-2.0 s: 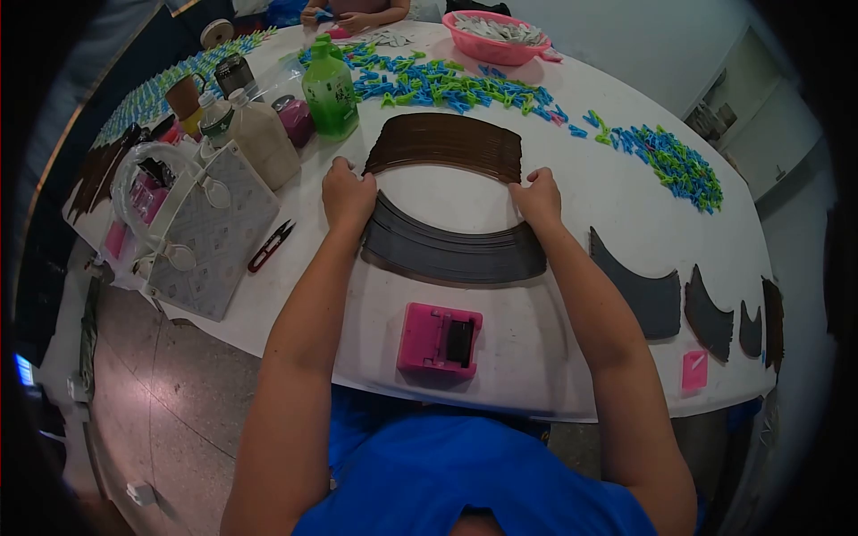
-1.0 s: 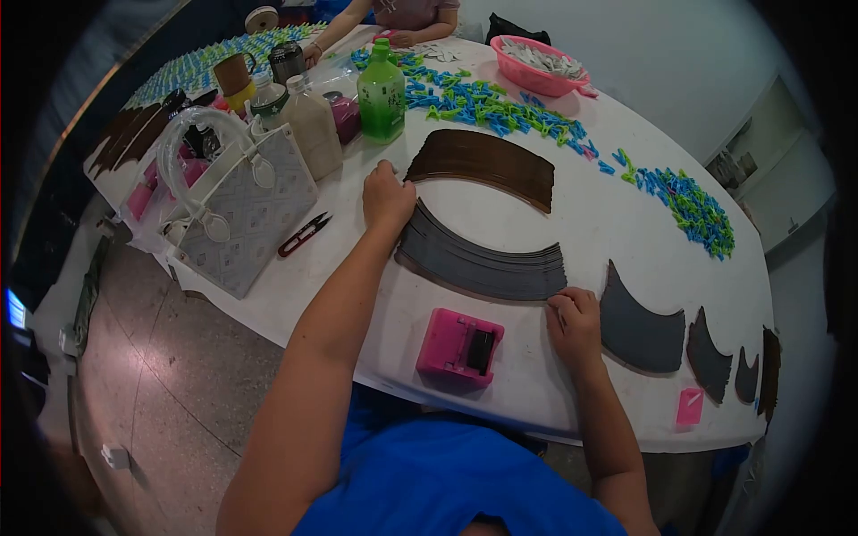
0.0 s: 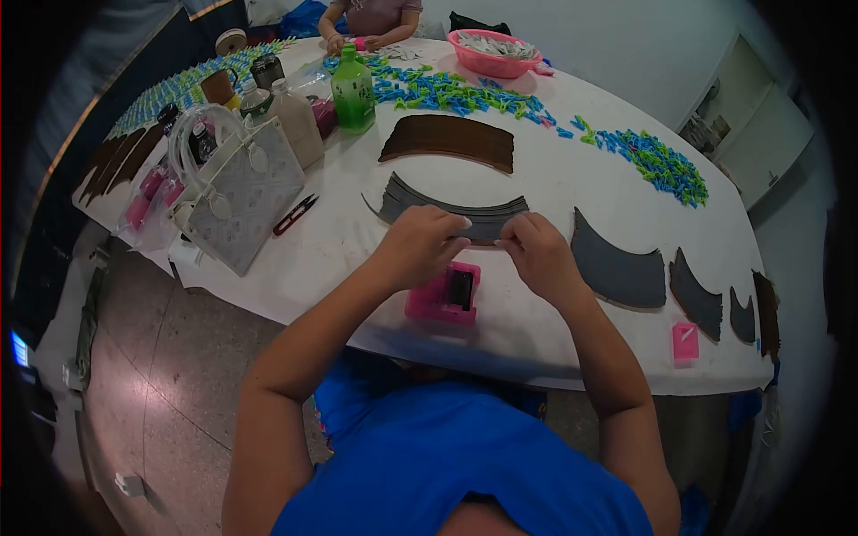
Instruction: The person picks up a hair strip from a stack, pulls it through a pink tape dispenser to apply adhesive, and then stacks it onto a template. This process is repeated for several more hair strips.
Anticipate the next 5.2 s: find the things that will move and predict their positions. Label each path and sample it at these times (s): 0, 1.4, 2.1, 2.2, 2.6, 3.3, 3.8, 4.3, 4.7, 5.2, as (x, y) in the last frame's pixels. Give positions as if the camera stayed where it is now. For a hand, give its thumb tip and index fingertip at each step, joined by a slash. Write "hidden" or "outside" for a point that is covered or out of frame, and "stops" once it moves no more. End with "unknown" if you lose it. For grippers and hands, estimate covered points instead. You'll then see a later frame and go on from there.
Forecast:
thin brown strip: (463, 245) (372, 210) (392, 267) (393, 268) (437, 277) (506, 291) (517, 293) (540, 285) (574, 247) (519, 256)
left hand: (454, 234)/(450, 226) (419, 269)/(426, 272) (429, 292)/(442, 282) (428, 291)/(442, 282) (429, 289)/(446, 282) (433, 286)/(450, 282) (440, 290)/(454, 284) (458, 286)/(470, 282) (489, 282)/(496, 270) (437, 256)/(444, 245)
right hand: (508, 243)/(513, 238) (469, 284)/(463, 275) (490, 292)/(476, 287) (491, 293)/(477, 286) (510, 296)/(500, 292) (590, 314)/(585, 308) (594, 315)/(590, 308) (625, 296)/(620, 287) (672, 237)/(662, 223) (628, 267)/(627, 263)

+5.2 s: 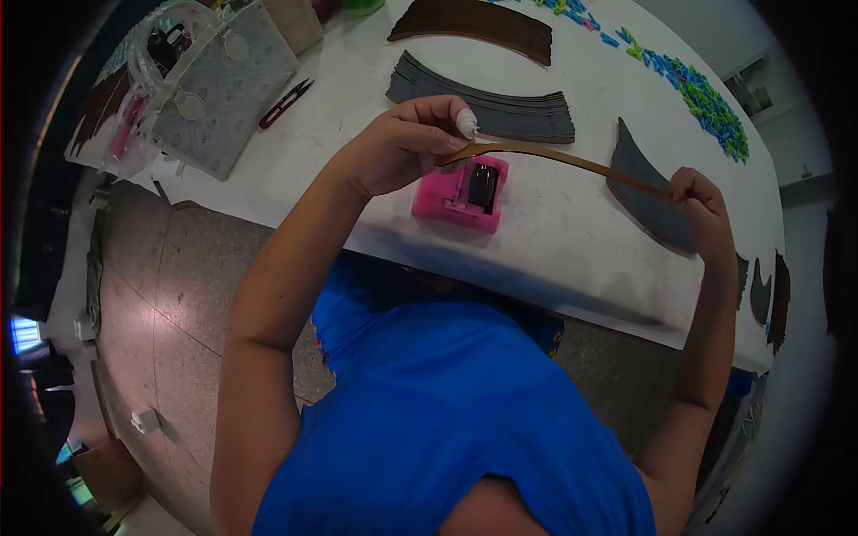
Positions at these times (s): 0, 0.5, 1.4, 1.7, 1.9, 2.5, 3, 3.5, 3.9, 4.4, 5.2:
long curved stack of gray strips: (483, 111) (483, 111) (483, 111) (483, 111) (483, 111) (483, 111) (483, 111) (483, 111) (483, 111) (473, 114) (521, 143)
thin brown strip: (560, 157) (550, 90) (471, 33) (470, 45) (470, 47) (470, 38) stops
left hand: (456, 142)/(467, 129) (423, 107)/(428, 94) (381, 39)/(373, 32) (392, 49)/(382, 38) (390, 51)/(383, 39) (391, 44)/(371, 35) (390, 44)/(372, 36) (389, 44)/(371, 37) (388, 44)/(371, 37) (359, 72)/(352, 63) (373, 91)/(361, 90)
right hand: (682, 202)/(681, 197) (670, 199)/(658, 169) (570, 66)/(572, 63) (550, 72)/(552, 71) (547, 82)/(552, 81) (540, 79)/(547, 77) (538, 78)/(544, 77) (541, 72)/(561, 75) (545, 85)/(564, 71) (524, 148)/(496, 100) (598, 213)/(595, 153)

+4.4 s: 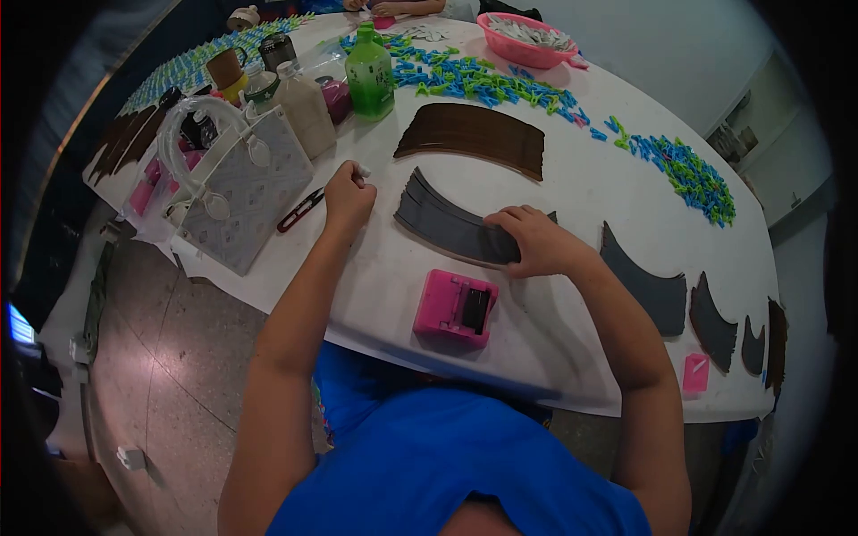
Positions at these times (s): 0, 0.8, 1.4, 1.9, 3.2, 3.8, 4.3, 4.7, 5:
pink roller dispenser: (456, 308) (456, 308) (456, 308) (458, 307) (444, 331) (446, 322) stops
long curved stack of gray strips: (469, 236) (514, 268) (508, 270) (504, 268) (525, 270) (507, 305) (504, 329) (505, 334) (493, 336)
left hand: (369, 187)/(363, 177) (381, 210)/(370, 208) (385, 213)/(374, 210) (431, 318)/(433, 263) (428, 355)/(441, 280) (428, 359)/(435, 282) stops
right hand: (513, 268)/(490, 223) (578, 321)/(575, 270) (567, 314)/(560, 267) (537, 304)/(517, 253) (546, 313)/(526, 277) (539, 317)/(523, 282) (537, 317)/(523, 282) (546, 320)/(537, 303) (544, 318)/(547, 315)

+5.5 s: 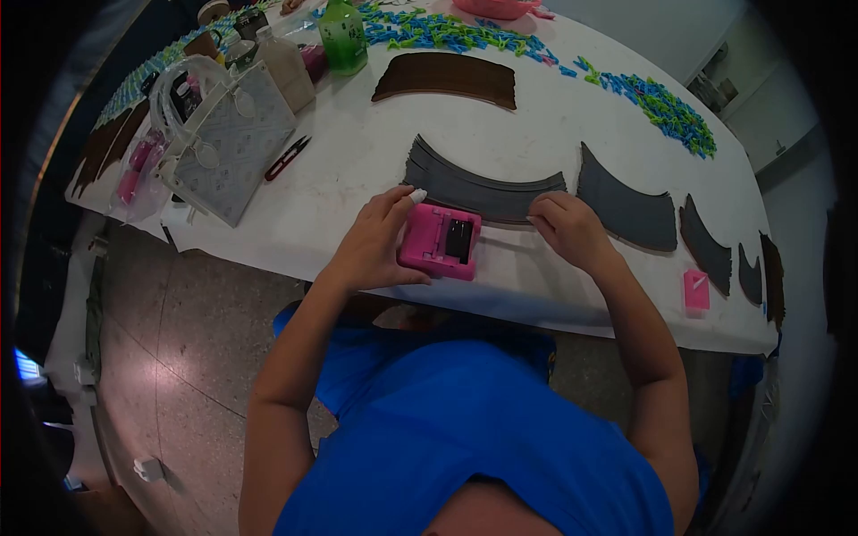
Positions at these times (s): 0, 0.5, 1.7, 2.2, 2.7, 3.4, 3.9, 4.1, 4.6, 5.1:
thin brown strip: (481, 221) (400, 185) (407, 120) (355, 172) (385, 220) (403, 226) (494, 240) (509, 243) (519, 245) (563, 216)
left hand: (427, 277)/(417, 195) (445, 208)/(444, 195) (437, 203)/(431, 205) (407, 212)/(418, 214) (420, 241)/(434, 230) (424, 241)/(441, 230) (428, 235)/(447, 230) (431, 233)/(448, 228) (436, 233)/(452, 230) (469, 232)/(479, 224)
right hand: (534, 220)/(538, 216) (480, 206)/(486, 199) (455, 232)/(455, 220) (466, 233)/(460, 223) (487, 240)/(475, 235) (500, 245)/(488, 239) (588, 267)/(580, 259) (602, 271)/(594, 261) (606, 271)/(600, 263) (672, 213)/(665, 197)

